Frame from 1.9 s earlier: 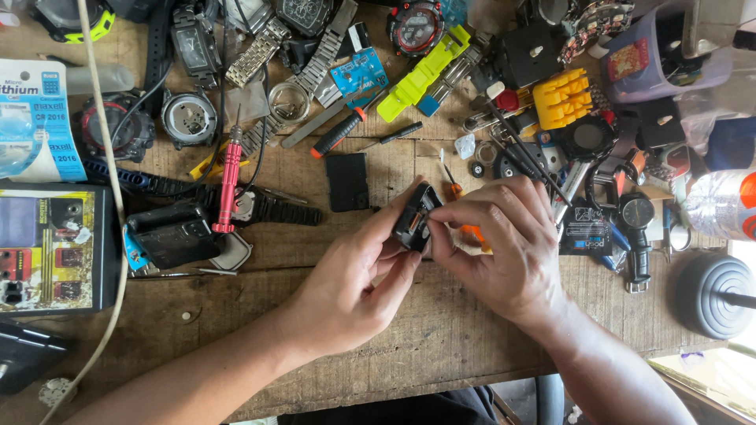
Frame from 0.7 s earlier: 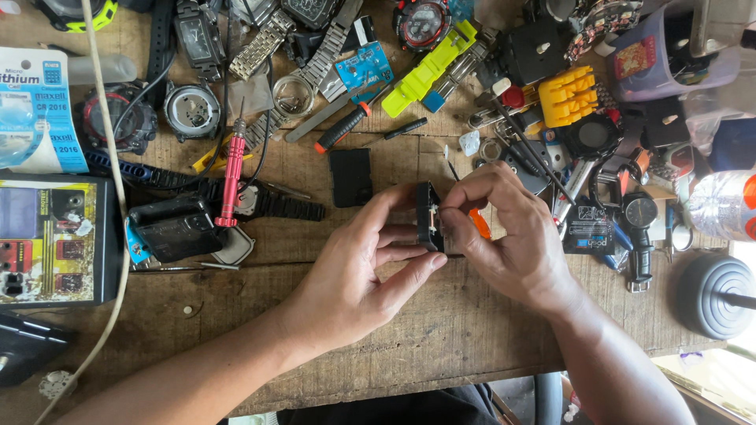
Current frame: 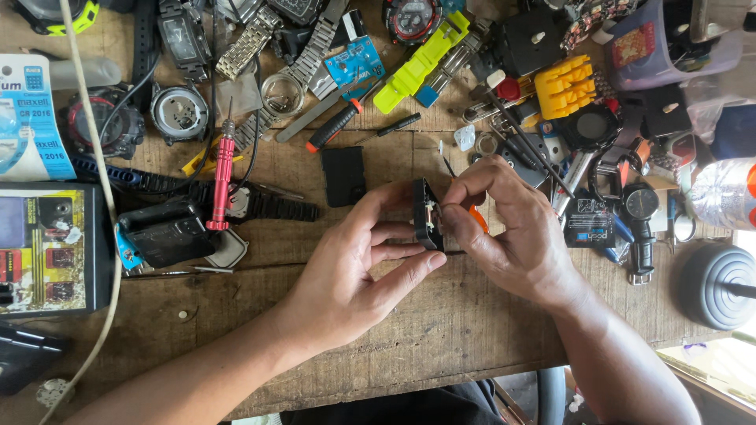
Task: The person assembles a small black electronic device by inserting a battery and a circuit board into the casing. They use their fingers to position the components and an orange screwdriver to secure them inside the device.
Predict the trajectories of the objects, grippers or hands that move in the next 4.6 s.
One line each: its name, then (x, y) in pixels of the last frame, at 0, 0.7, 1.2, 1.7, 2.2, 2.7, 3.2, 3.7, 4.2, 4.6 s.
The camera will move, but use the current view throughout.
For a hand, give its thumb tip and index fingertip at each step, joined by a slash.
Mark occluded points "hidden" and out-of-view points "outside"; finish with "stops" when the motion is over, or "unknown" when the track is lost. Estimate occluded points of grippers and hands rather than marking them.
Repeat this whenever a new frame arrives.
black clock movement casing: (428, 215) (429, 216) (429, 217) (441, 233) (444, 241) (444, 238) (444, 237) (441, 237) stops
left hand: (442, 265)/(429, 199) (442, 265)/(431, 199) (442, 269)/(434, 200) (449, 289)/(442, 205) (451, 296)/(441, 210) (452, 295)/(441, 208) (452, 293)/(439, 210) (452, 292)/(439, 210) (447, 287)/(434, 208) (441, 275)/(436, 201)
right hand: (453, 209)/(452, 202) (451, 210)/(452, 203) (458, 211)/(457, 204) (480, 215)/(471, 217) (488, 220)/(476, 222) (467, 235)/(471, 230) (464, 231)/(470, 226) (457, 233)/(464, 226) stops

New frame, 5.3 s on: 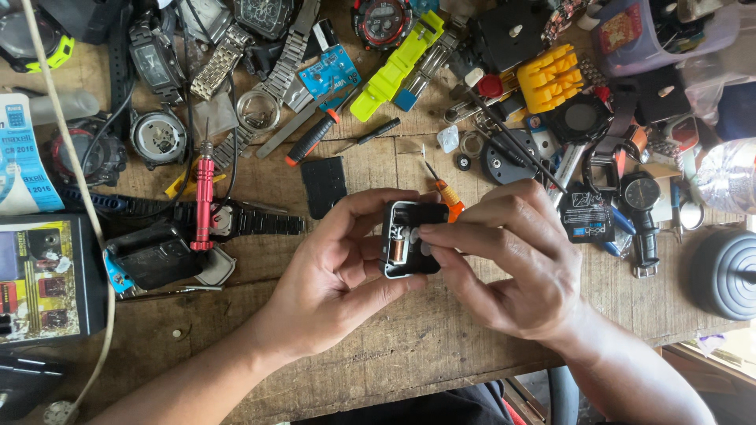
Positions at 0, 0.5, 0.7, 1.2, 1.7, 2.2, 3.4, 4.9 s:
black clock movement casing: (412, 238) (411, 245) (412, 246) (413, 246) (411, 245) (414, 250) (417, 255) (413, 247)
small white plastic gear: (417, 234) (421, 236) (422, 237) (426, 239) (489, 221) (503, 223) (502, 230) (407, 246)
left hand: (419, 287)/(413, 202) (419, 291)/(411, 214) (418, 293)/(412, 216) (418, 289)/(410, 215) (427, 290)/(418, 211) (426, 295)/(418, 217) (430, 300)/(421, 222) (428, 291)/(420, 212)
right hand: (444, 245)/(430, 232) (436, 261)/(426, 247) (433, 258)/(427, 251) (431, 248)/(437, 232) (508, 217)/(494, 217) (518, 206)/(504, 236) (521, 221)/(503, 234) (418, 250)/(422, 243)

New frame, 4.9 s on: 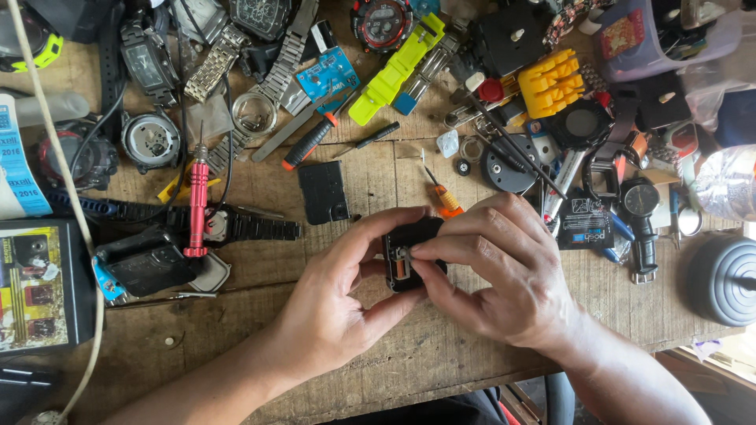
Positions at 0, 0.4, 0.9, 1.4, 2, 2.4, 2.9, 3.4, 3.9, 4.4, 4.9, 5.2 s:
right hand: (416, 257)/(421, 250) (418, 255)/(427, 250) (417, 250)/(423, 247) (419, 256)/(421, 246) (416, 254)/(420, 251) (418, 248)/(431, 244) (427, 252)/(432, 240) (419, 248)/(428, 245) (414, 250)/(419, 244) (421, 257)/(412, 238) (424, 257)/(416, 234) (487, 182)/(484, 162)

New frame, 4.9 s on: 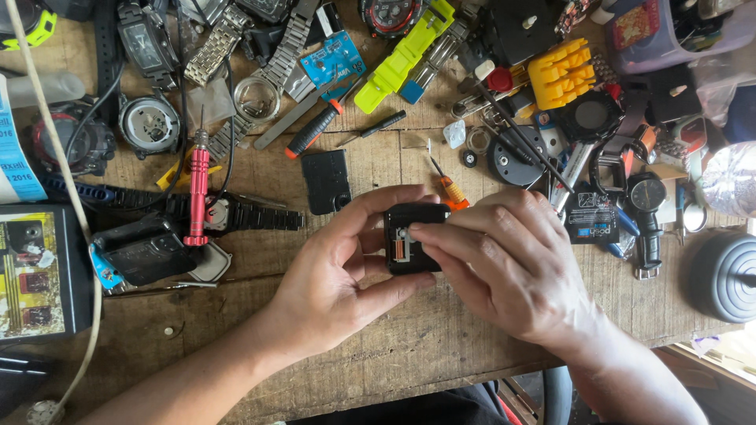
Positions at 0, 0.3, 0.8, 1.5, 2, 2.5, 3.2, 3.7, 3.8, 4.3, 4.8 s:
black clock movement casing: (415, 238) (417, 235) (395, 219) (394, 219) (400, 223) (401, 224) (401, 225) (392, 221) (392, 219) (396, 224) (398, 224)
small white plastic gear: (409, 234) (408, 232) (387, 217) (385, 218) (393, 223) (395, 223) (396, 224) hidden hidden hidden hidden
white plastic gear: (454, 133) (454, 133) (454, 133) (443, 190) (436, 231) (429, 231) (427, 227) (411, 226) stops
left hand: (429, 287)/(425, 196) (427, 287)/(422, 197) (413, 269)/(392, 183) (413, 264)/(389, 182) (422, 270)/(402, 187) (422, 267)/(405, 187) (421, 268)/(406, 188) (393, 248)/(408, 188) (397, 245)/(406, 190) (393, 237)/(406, 197) (394, 240)/(404, 197)
right hand: (432, 248)/(425, 225) (497, 172)/(496, 151) (460, 151)/(465, 126) (474, 173)/(472, 160) (449, 228)/(441, 214) (442, 228)/(434, 214) (440, 225)/(432, 211) (424, 229)/(423, 211) (422, 230)/(419, 210) (413, 238)/(415, 214) (415, 240)/(440, 204)

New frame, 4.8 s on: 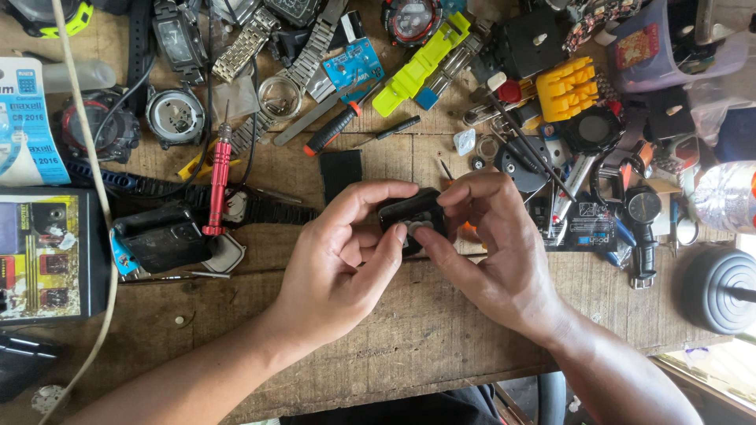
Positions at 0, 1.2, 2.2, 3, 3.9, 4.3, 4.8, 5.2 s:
black clock movement casing: (411, 221) (425, 218) (424, 221) (426, 218) (249, 143) (278, 162) (369, 172) (369, 179)
small white plastic gear: hidden (417, 217) hidden (416, 219) (235, 147) (265, 168) (327, 177) (363, 182)
white plastic gear: (416, 227) (429, 219) hidden (429, 220) (253, 138) (283, 158) (342, 170) (377, 177)
flat black plastic cover: (341, 176) (341, 176) (341, 176) (341, 176) (341, 176) (379, 184) (412, 170) (433, 157)
left hand: (407, 236)/(417, 195) (425, 270)/(423, 171) (424, 271)/(426, 180) (427, 274)/(426, 183) (279, 203)/(205, 84) (320, 225)/(231, 108) (391, 232)/(342, 142) (396, 243)/(345, 145)
right hand: (424, 239)/(450, 205) (444, 247)/(439, 209) (440, 238)/(426, 214) (486, 216)/(478, 180) (357, 236)/(356, 166) (365, 226)/(375, 155) (386, 223)/(441, 138) (424, 209)/(461, 122)

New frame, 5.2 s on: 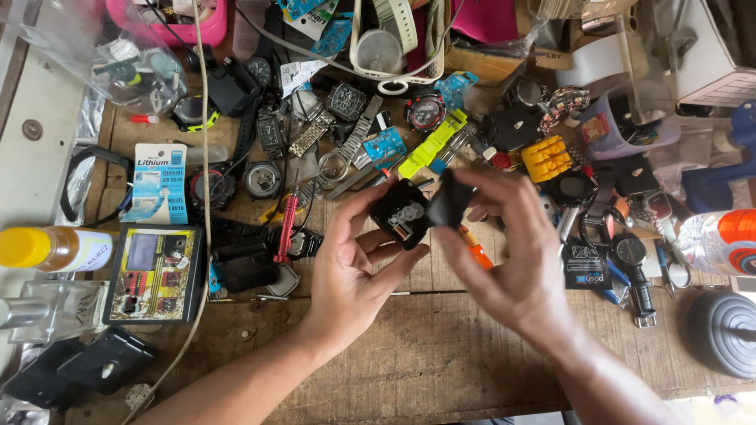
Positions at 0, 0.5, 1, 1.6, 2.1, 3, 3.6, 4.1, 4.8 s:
black clock movement casing: (403, 214) (416, 221) (416, 218) (427, 229) (429, 239) (436, 246) (431, 235) stops
small white plastic gear: (399, 216) (411, 221) (410, 219) (421, 229) hidden hidden hidden hidden hidden
white plastic gear: (409, 213) (420, 220) (418, 216) (430, 228) hidden hidden hidden hidden hidden
flat black plastic cover: (446, 201) (526, 176) (509, 195) (499, 186) (450, 227) (441, 255) (430, 243) stops
left hand: (422, 260)/(387, 192) (427, 266)/(402, 199) (426, 262)/(402, 195) (434, 274)/(416, 206) (438, 278)/(422, 213) (438, 289)/(436, 213) (427, 260)/(425, 201) stops
right hand: (442, 231)/(462, 174) (553, 165)/(526, 153) (535, 188)/(486, 170) (522, 190)/(501, 160) (467, 250)/(463, 195) (453, 281)/(443, 236) (454, 240)/(447, 209) (450, 241)/(445, 229) (448, 246)/(448, 241)

